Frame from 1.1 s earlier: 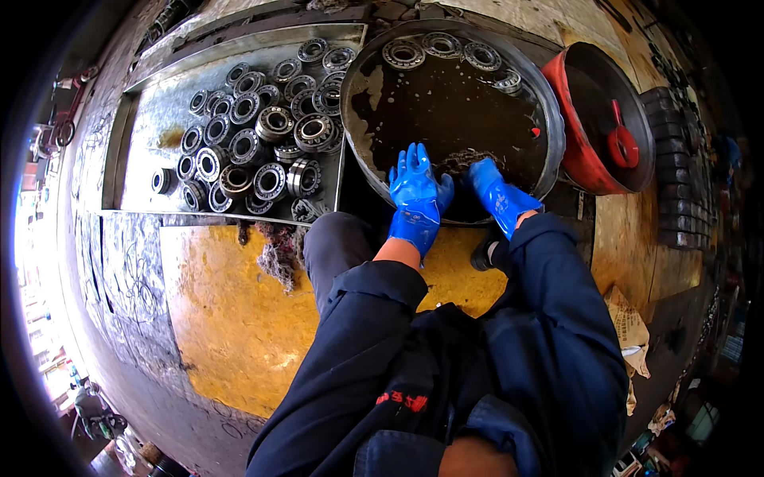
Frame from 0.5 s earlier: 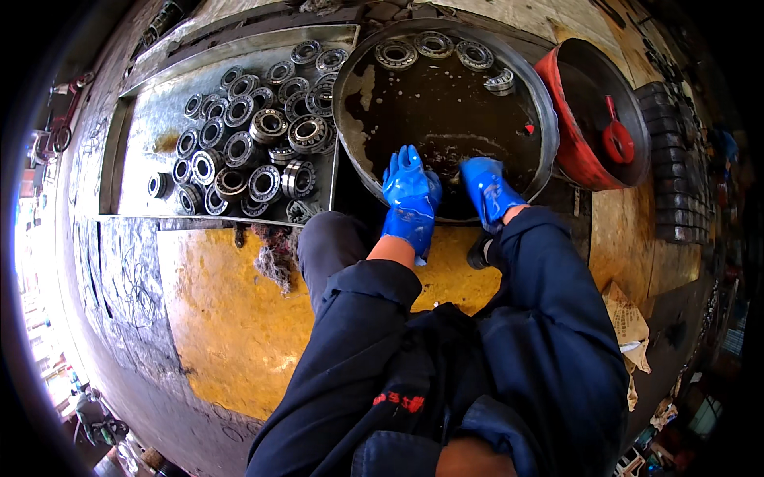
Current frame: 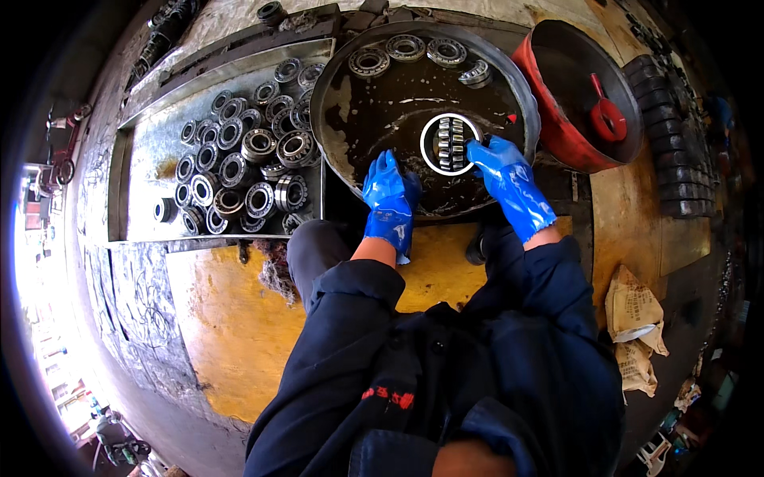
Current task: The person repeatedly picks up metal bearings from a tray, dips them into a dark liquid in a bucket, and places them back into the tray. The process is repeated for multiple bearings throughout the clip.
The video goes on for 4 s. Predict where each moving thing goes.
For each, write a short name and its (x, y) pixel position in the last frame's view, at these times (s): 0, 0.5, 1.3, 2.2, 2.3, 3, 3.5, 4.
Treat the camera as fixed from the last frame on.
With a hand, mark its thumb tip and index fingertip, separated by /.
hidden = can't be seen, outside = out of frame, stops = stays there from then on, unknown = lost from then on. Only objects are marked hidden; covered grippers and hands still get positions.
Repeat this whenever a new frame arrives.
steel roller bearing: (450, 144) (445, 132) (443, 124) (410, 141) (411, 139) (428, 139) (434, 139) (437, 139)
left hand: (410, 175)/(388, 149) (401, 176)/(377, 154) (382, 122)/(379, 121) (384, 113)/(393, 122) (386, 114)/(393, 120) (408, 104)/(402, 109) (426, 106)/(411, 120) (429, 109)/(414, 123)
right hand: (469, 146)/(470, 150) (469, 135)/(465, 138) (465, 128)/(457, 125) (441, 137)/(432, 136) (453, 122)/(435, 128) (464, 118)/(454, 130) (466, 118)/(450, 129) (474, 119)/(458, 132)

